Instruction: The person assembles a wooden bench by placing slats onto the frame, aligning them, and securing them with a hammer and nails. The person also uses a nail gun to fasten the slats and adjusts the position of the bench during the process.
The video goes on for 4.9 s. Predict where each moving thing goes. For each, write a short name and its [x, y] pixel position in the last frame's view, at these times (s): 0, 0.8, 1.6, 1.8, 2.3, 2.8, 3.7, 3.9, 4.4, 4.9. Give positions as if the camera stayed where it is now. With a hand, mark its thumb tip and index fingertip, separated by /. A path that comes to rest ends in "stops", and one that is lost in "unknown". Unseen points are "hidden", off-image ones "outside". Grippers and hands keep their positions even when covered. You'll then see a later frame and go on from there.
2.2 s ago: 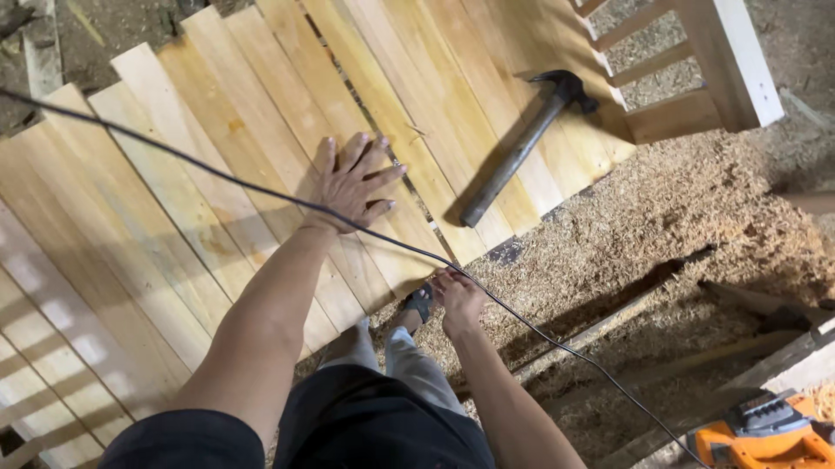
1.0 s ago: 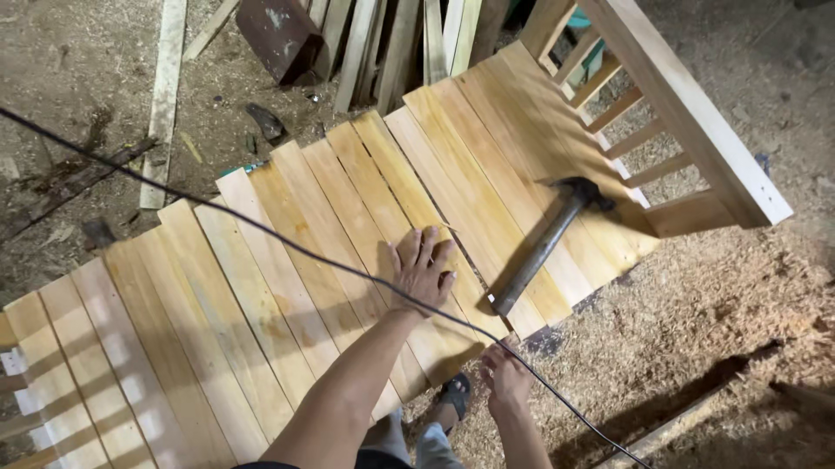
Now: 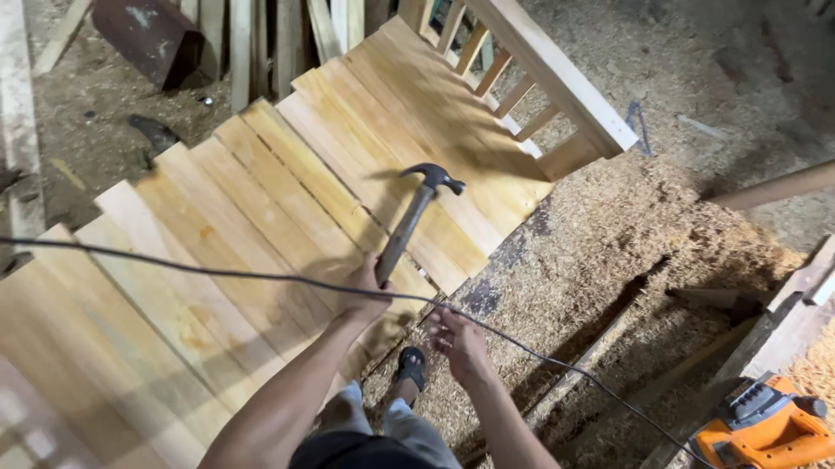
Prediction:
claw hammer: [410, 219] [341, 260] stops
orange electric planer: [763, 427] [763, 427] [763, 427] [763, 427] [722, 396] [604, 388] [199, 361] [117, 411] [59, 409] [83, 434]
black power cord: [352, 290] [352, 290] [352, 290] [352, 290] [352, 290] [472, 318] [20, 453] outside outside outside
left hand: [389, 280]/[380, 257] [393, 316]/[391, 303] [642, 414]/[657, 408] [661, 400]/[666, 378] [625, 387]/[623, 349] [473, 336]/[462, 330] outside outside outside [153, 347]/[152, 328]
right hand: [447, 312]/[437, 315] [438, 317]/[428, 310] [686, 434]/[677, 419] [743, 418]/[758, 423] [750, 358]/[759, 357] unknown

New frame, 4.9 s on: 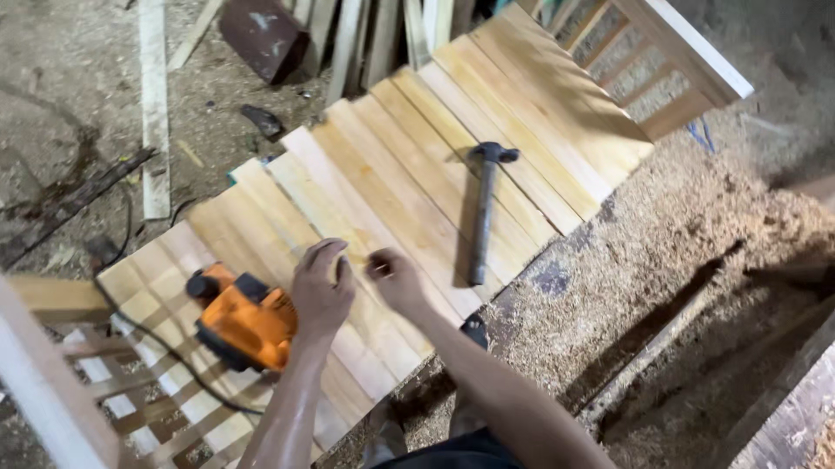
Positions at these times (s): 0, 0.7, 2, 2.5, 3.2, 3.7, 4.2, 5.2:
claw hammer: [484, 208] [449, 206] [377, 262] stops
tan wooden slat: [545, 111] [545, 111] [545, 111] [545, 111] [545, 111] [545, 111] [545, 111] [531, 90]
left hand: [341, 260]/[341, 243] [456, 231]/[413, 215] [519, 210]/[493, 174] [524, 206]/[497, 172] [543, 203]/[523, 168] [542, 205]/[524, 171] [548, 195]/[532, 167] [579, 113]/[520, 121]
right hand: [371, 270]/[372, 260] [451, 288]/[460, 257] [542, 244]/[544, 252] [574, 237]/[567, 248] [563, 228]/[563, 236] [584, 229]/[575, 236] [565, 225]/[562, 231] [595, 204]/[592, 206]

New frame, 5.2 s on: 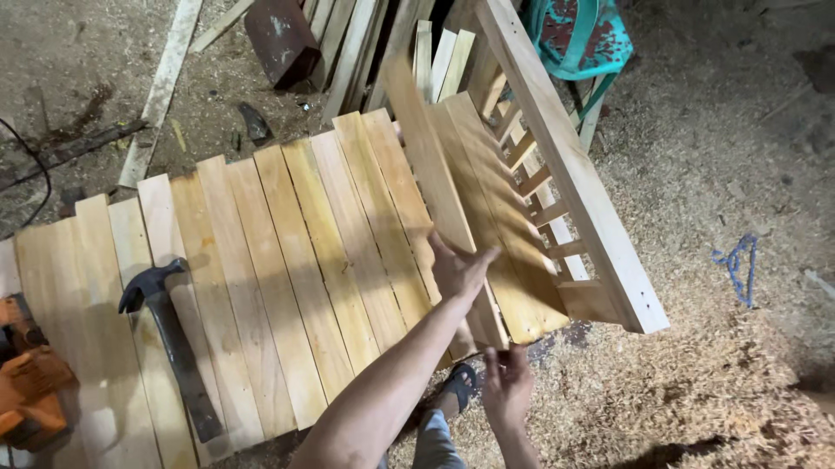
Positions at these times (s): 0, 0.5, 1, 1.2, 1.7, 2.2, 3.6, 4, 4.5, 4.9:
tan wooden slat: [444, 202] [484, 262] [463, 239] [463, 233] [450, 227] [448, 218] stops
yellowish wooden slat: [478, 219] [478, 219] [478, 219] [478, 219] [478, 219] [478, 219] [478, 219] [481, 207] [487, 216] [577, 168]
left hand: [490, 247]/[432, 229] [425, 252]/[441, 225] [447, 219]/[419, 193] [488, 242]/[438, 205] [474, 297]/[466, 253] [472, 295]/[460, 251] [498, 304]/[490, 248] [502, 303]/[488, 245] [511, 229]/[452, 220] [475, 220]/[475, 175]
right hand: [489, 353]/[491, 352] [615, 351]/[604, 323] [540, 355]/[540, 349] [530, 344]/[522, 337] [504, 347]/[502, 353] [502, 355]/[501, 355] [522, 340]/[519, 344] [534, 333]/[528, 342] [539, 338]/[543, 344] [584, 330]/[568, 316]

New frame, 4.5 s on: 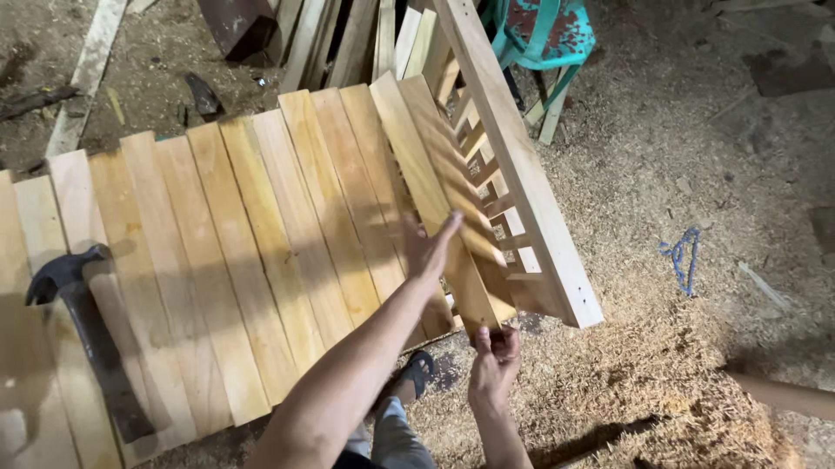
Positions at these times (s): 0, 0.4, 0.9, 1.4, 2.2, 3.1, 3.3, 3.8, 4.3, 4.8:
yellowish wooden slat: [433, 206] [517, 161] [456, 238] [436, 220] [423, 207] [416, 214] [419, 210] [419, 201] stops
light brown wooden slat: [459, 193] [459, 193] [459, 193] [459, 193] [459, 193] [459, 193] [459, 193] [460, 197] [487, 150] [503, 259]
left hand: [459, 219]/[404, 207] [424, 209]/[422, 164] [405, 181]/[391, 160] [422, 194]/[416, 189] [431, 239]/[419, 197] [441, 263]/[420, 209] [440, 264]/[419, 207] [457, 209]/[430, 193] [458, 233]/[444, 186] [447, 217]/[465, 198]
right hand: [486, 326]/[490, 331] [521, 320]/[509, 306] [535, 337]/[559, 329] [489, 351]/[488, 340] [473, 333]/[473, 335] [466, 336]/[466, 330] [478, 345]/[475, 336] [499, 328]/[504, 321] [512, 307]/[508, 300] [576, 338]/[574, 338]

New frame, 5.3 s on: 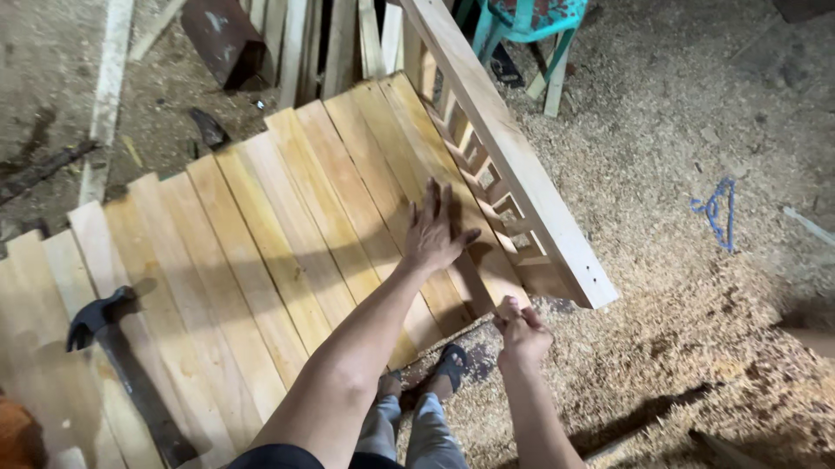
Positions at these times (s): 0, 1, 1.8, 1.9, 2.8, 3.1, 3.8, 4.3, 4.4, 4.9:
left hand: [479, 228]/[447, 181] [472, 251]/[448, 200] [495, 273]/[476, 212] [496, 273]/[475, 212] [428, 279]/[410, 240] [357, 345]/[330, 308] outside outside outside outside
right hand: [516, 305]/[519, 305] [517, 305]/[517, 304] [516, 302]/[519, 308] [517, 302]/[520, 307] [472, 325]/[472, 324] [408, 356]/[407, 347] outside outside outside outside

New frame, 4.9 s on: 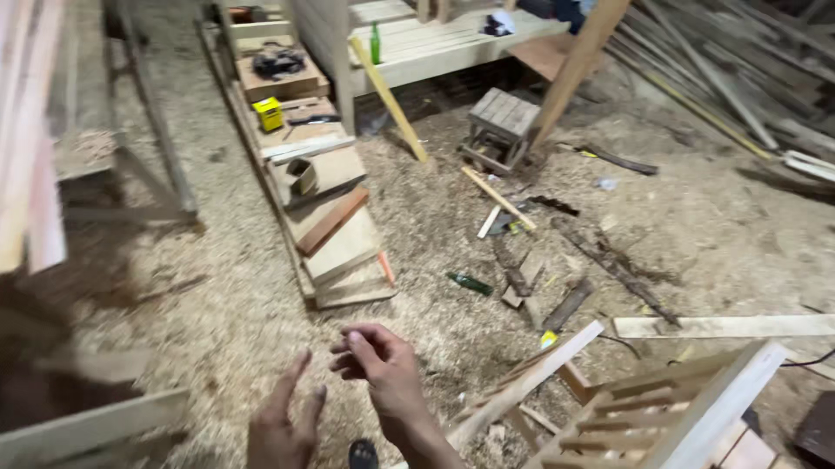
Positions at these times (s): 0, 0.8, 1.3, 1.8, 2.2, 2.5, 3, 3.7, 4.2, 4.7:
small cardboard box of nails: [301, 177] [301, 177] [301, 177] [317, 199] [338, 209] [398, 239] [585, 378] outside outside outside
left hand: [322, 389]/[306, 350] [299, 177]/[295, 167] [288, 166]/[288, 173] [322, 198]/[311, 216] [329, 207]/[323, 220] [380, 243]/[370, 250] [550, 345]/[525, 341] outside outside outside
right hand: [356, 340]/[344, 337] [335, 182]/[332, 184] [313, 170]/[311, 174] [345, 253]/[345, 256] [361, 247]/[362, 249] [414, 233]/[437, 234] [616, 422]/[623, 424] outside outside outside

